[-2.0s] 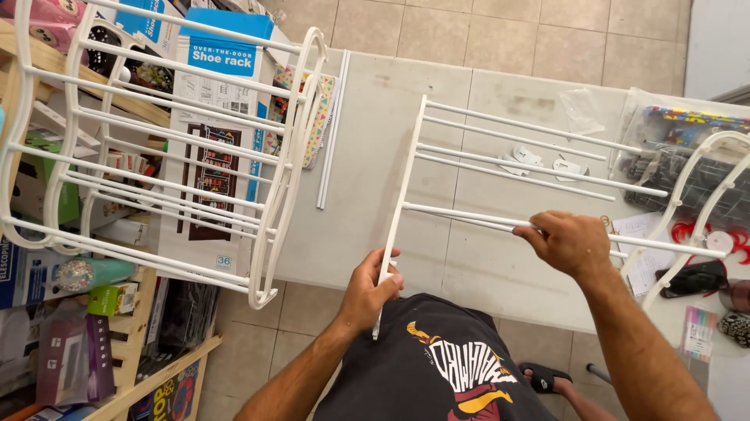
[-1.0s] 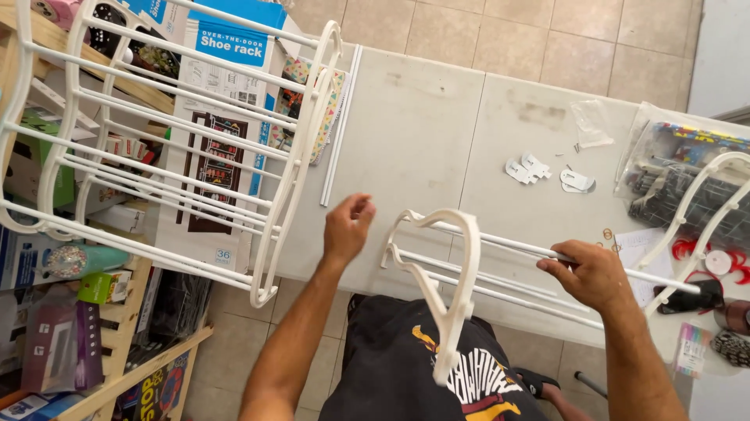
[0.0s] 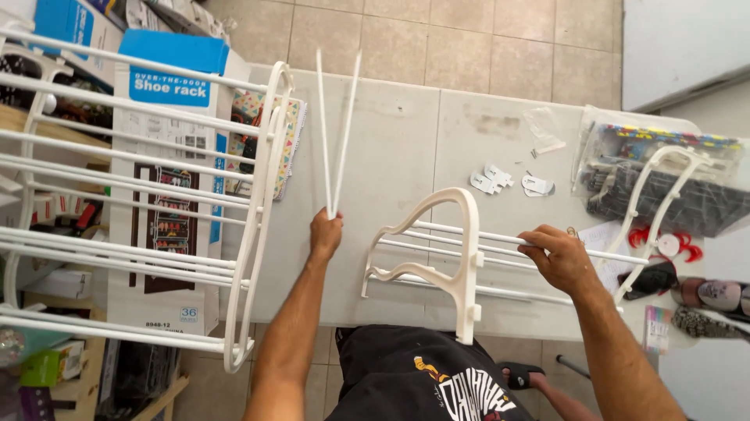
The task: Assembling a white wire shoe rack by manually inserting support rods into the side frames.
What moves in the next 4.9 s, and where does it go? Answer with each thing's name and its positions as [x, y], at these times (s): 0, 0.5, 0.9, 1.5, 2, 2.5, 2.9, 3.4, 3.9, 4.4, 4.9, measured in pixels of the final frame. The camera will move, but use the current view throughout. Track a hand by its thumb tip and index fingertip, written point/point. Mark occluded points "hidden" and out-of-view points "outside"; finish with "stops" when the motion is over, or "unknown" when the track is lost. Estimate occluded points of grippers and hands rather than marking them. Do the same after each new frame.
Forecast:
white side frame with attached rods: [463, 257] [484, 293] [478, 306] [524, 339] [556, 339] [546, 329] [546, 328] [540, 324] [550, 327] stops
white support rod: [325, 134] [541, 108] [588, 126] [670, 299] [651, 308] [658, 307] [654, 306] [662, 300] [650, 302] [683, 292] [651, 291]
white support rod: [347, 134] [628, 136] [640, 146] [669, 305] [637, 305] [644, 303] [643, 304] [642, 299] [629, 287] [656, 306] [617, 274]
left hand: [339, 220]/[341, 214] [449, 237]/[441, 242] [450, 253]/[449, 238] [455, 268]/[458, 263] [529, 307]/[510, 261] [521, 289]/[500, 279] [524, 288]/[501, 271] [528, 288]/[491, 278] [543, 291]/[499, 279] [543, 282]/[506, 270] [542, 283]/[501, 274]
right hand: [522, 246]/[518, 240] [508, 261]/[508, 220] [629, 153]/[579, 118] [626, 280]/[633, 272] [596, 294]/[600, 287] [596, 291]/[597, 288] [593, 292]/[593, 287] [595, 282]/[600, 281] [592, 282]/[607, 293] [631, 269]/[621, 275] [580, 268]/[599, 281]

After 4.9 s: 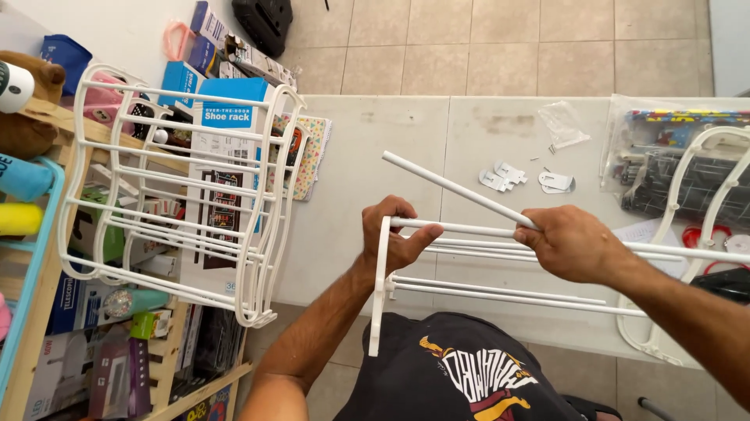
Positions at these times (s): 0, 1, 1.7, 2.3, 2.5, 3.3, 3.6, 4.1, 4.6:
white side frame with attached rods: [451, 269] [456, 259] [471, 255] [461, 255] [461, 252] [450, 275] [449, 275] [451, 270] [444, 284]
white support rod: [568, 240] [576, 218] [580, 219] [567, 221] [566, 213] [560, 269] [556, 258] [548, 236] [553, 278]
white support rod: [527, 222] [532, 210] [571, 295] [558, 291] [558, 297] [550, 290] [550, 310] [555, 320] [561, 308]
left hand: [440, 226]/[411, 222] [431, 202]/[416, 210] [411, 220]/[410, 224] [375, 252]/[383, 206] [376, 251]/[378, 207] [361, 251]/[394, 219] [364, 257]/[394, 221] [383, 263]/[398, 222] [375, 271]/[403, 229]
right hand: [520, 229]/[542, 243] [512, 213]/[521, 204] [532, 299]/[553, 301] [523, 295]/[532, 289] [521, 300]/[529, 293] [512, 292]/[522, 293] [513, 307]/[516, 312] [516, 316]/[526, 320] [525, 307]/[530, 309]

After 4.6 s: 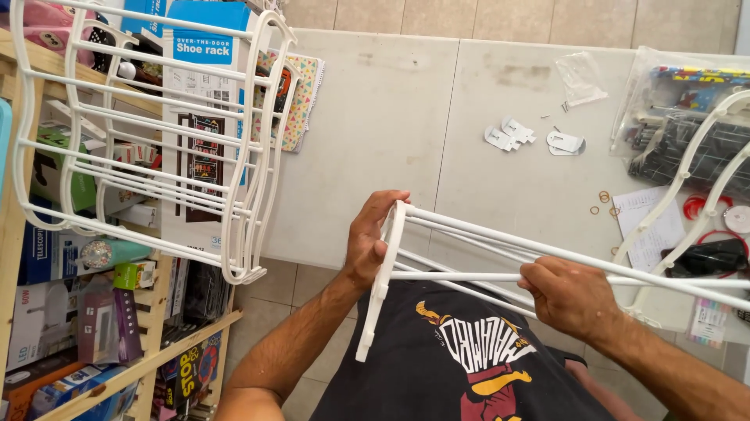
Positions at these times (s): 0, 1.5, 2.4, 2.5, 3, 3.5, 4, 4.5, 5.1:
white side frame with attached rods: [451, 257] [451, 245] [452, 204] [453, 209] [449, 249] [454, 247] [456, 253] [455, 249] [458, 265]
white support rod: [574, 257] [569, 210] [528, 110] [540, 126] [562, 236] [565, 230] [568, 245] [558, 211] [568, 261]
white support rod: [562, 280] [552, 272] [557, 245] [560, 243] [555, 261] [559, 289] [560, 296] [550, 313] [558, 318]
left hand: [377, 243]/[406, 194] [384, 224]/[382, 261] [380, 274]/[390, 262] [397, 274]/[386, 265] [412, 282]/[381, 277] [429, 280]/[396, 273] [432, 287]/[399, 275] [433, 289]/[397, 276] [433, 290]/[398, 285]
right hand: [526, 276]/[530, 279] [506, 271]/[522, 274] [501, 252]/[514, 249] [501, 251]/[515, 247] [501, 270]/[519, 268] [502, 289]/[494, 280] [503, 289]/[504, 293] [490, 297]/[502, 307] [495, 300]/[504, 315]

